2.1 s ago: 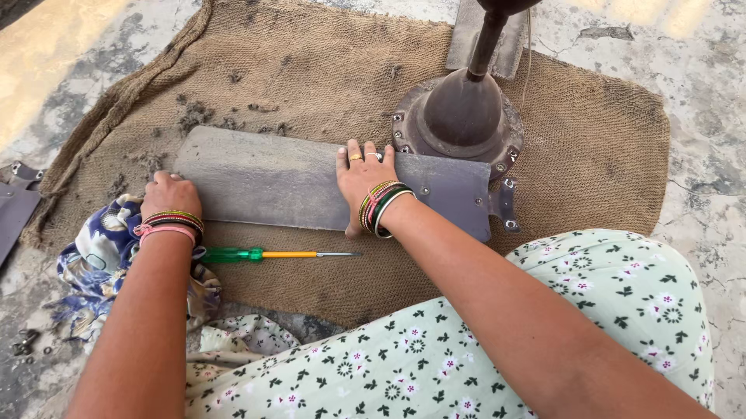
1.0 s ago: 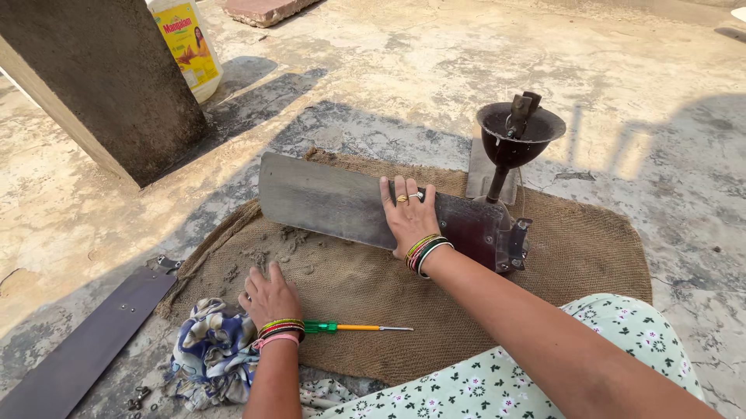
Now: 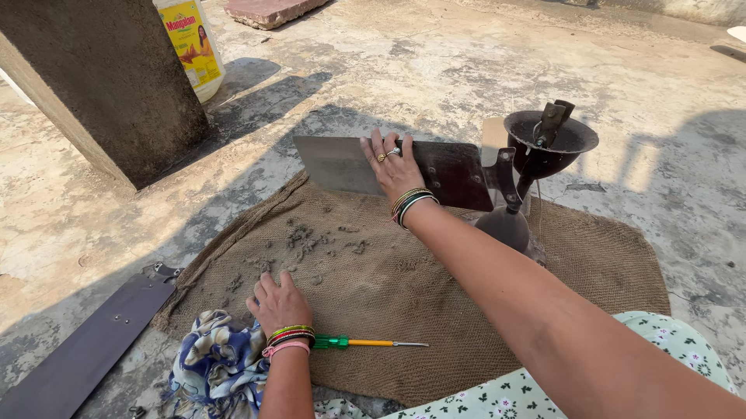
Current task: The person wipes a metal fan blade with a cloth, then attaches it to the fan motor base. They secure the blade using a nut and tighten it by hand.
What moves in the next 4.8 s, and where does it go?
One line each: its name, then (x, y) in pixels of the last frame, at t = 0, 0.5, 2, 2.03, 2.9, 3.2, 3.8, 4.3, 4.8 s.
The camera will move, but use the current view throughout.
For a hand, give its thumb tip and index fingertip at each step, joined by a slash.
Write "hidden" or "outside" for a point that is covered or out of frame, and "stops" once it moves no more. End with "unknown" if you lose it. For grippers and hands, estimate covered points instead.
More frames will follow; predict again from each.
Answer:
dusty dark brown fan blade: (396, 172) (404, 181) (371, 163) (374, 162) (385, 190) (384, 193) (306, 261) (336, 273) (305, 266)
left hand: (293, 288)/(283, 275) (293, 290)/(281, 274) (310, 265)/(294, 263) (311, 266)/(294, 264) (313, 270)/(292, 261) (299, 271)/(286, 268) (282, 274)/(265, 289) (170, 313)/(187, 302) (213, 293)/(218, 290)
right hand: (397, 185)/(368, 135) (396, 203)/(377, 140) (389, 215)/(396, 216) (395, 219)/(401, 220) (415, 246)/(417, 242) (423, 242)/(433, 236) (404, 270)/(402, 265) (445, 262)/(442, 259) (421, 271)/(422, 259)

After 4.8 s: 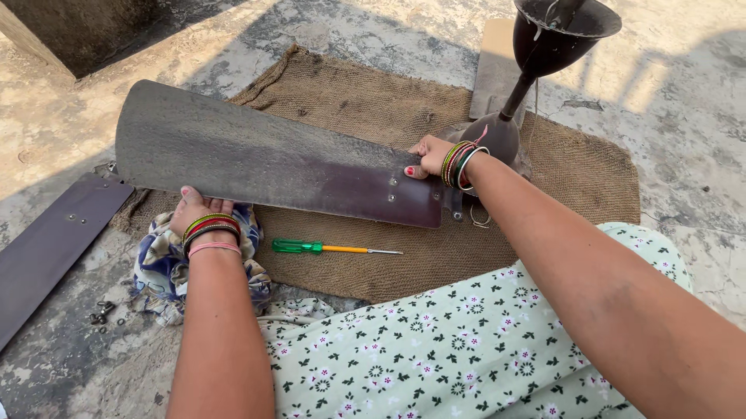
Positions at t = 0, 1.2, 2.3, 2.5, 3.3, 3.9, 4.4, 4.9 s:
dusty dark brown fan blade: (280, 159) (383, 92) (175, 125) (59, 148) outside (199, 187) stops
left hand: (185, 189)/(191, 187) (298, 195)/(278, 165) (234, 177)/(236, 179) (179, 186)/(172, 191) (112, 251)/(120, 236) (161, 173)/(151, 182) (354, 100)/(364, 105) (441, 115)/(448, 121)
right hand: (407, 176)/(409, 165) (435, 129)/(432, 124) (279, 136)/(286, 121) (205, 128)/(207, 100) (222, 225)/(212, 196) (232, 199)/(210, 171) (430, 161)/(414, 138) (498, 154)/(493, 151)

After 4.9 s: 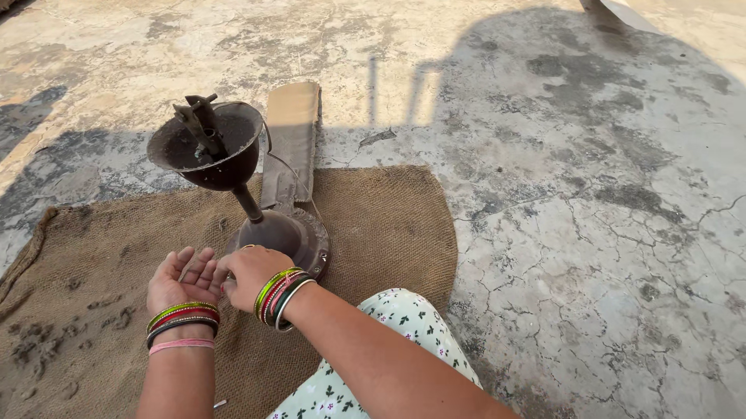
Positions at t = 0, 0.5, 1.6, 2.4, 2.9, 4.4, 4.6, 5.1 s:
ceiling fan motor with downrod and one blade: (270, 233) (270, 233) (168, 283) (86, 304) (82, 318) (71, 328) stops
thin white wire: (291, 172) (293, 186) (255, 235) (193, 289) stops
left hand: (171, 254)/(188, 252) (237, 231)/(222, 212) (125, 239)/(122, 234) (32, 272)/(34, 267) (12, 296)/(21, 287) (84, 393)/(75, 386) (81, 413)/(68, 404) outside
right hand: (225, 287)/(224, 282) (281, 226)/(285, 216) (261, 239)/(281, 233) (227, 213)/(237, 216) (233, 205)/(234, 210) (231, 293)/(245, 279) (229, 302)/(237, 284) (212, 312)/(215, 296)

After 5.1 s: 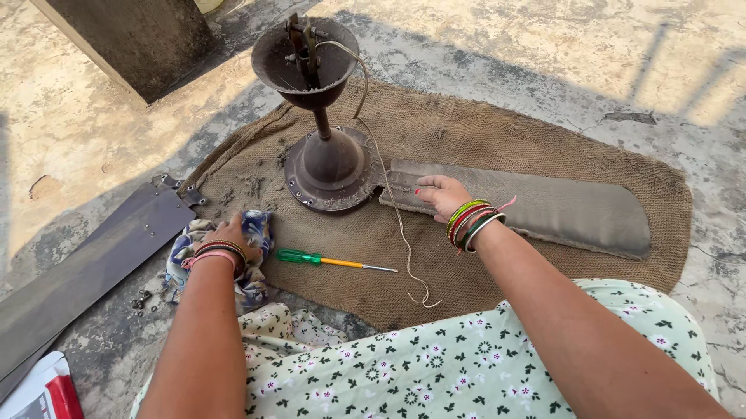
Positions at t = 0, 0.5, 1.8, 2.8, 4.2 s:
ceiling fan motor with downrod and one blade: (330, 157) (330, 157) (330, 157) (325, 156) (314, 157)
blue and white patterned cloth: (221, 258) (253, 226) (247, 220) (250, 192) (218, 240)
left hand: (256, 255)/(236, 216) (276, 186)/(261, 180) (211, 100)/(201, 84) (267, 97)/(275, 94) (244, 173)/(235, 162)
right hand: (417, 191)/(418, 181) (413, 187)/(414, 175) (344, 73)/(351, 88) (349, 77)/(355, 69) (304, 27)/(307, 10)

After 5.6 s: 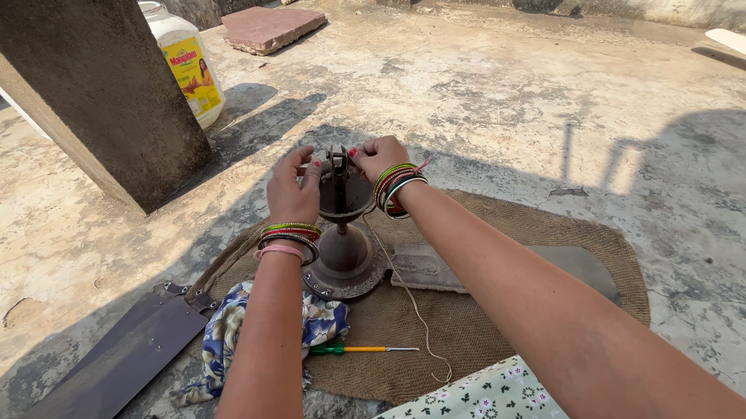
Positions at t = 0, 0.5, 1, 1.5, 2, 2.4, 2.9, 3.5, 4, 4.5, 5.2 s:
left hand: (316, 163)/(310, 153) (332, 157)/(331, 152) (333, 160)/(333, 157) stops
right hand: (349, 151)/(354, 165) (353, 160)/(358, 165) (357, 168)/(358, 170) (355, 172)/(353, 160) (349, 169)/(349, 165) (348, 164)/(350, 166) (350, 160)/(351, 167) (348, 161)/(349, 165) (354, 165)/(351, 153) (358, 155)/(359, 173) (362, 160)/(360, 168)

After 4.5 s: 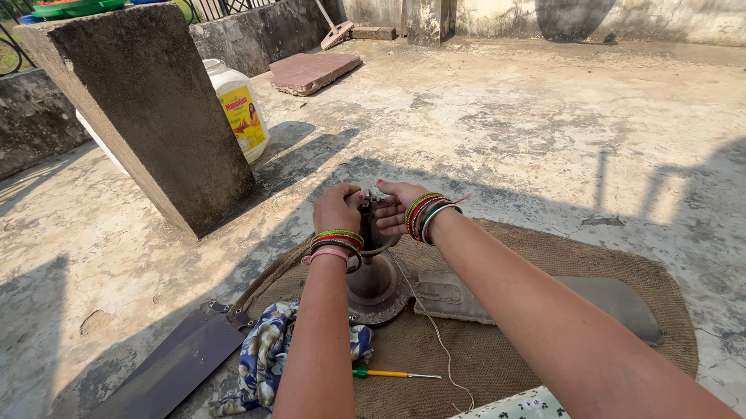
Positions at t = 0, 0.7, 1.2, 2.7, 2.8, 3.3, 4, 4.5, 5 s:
right hand: (382, 188)/(384, 204) (386, 192)/(384, 200) (380, 198)/(378, 203) (380, 195)/(380, 205) (378, 201)/(378, 198) (381, 189)/(384, 202) (382, 204)/(374, 197) (385, 190)/(384, 204) (394, 194)/(385, 202)

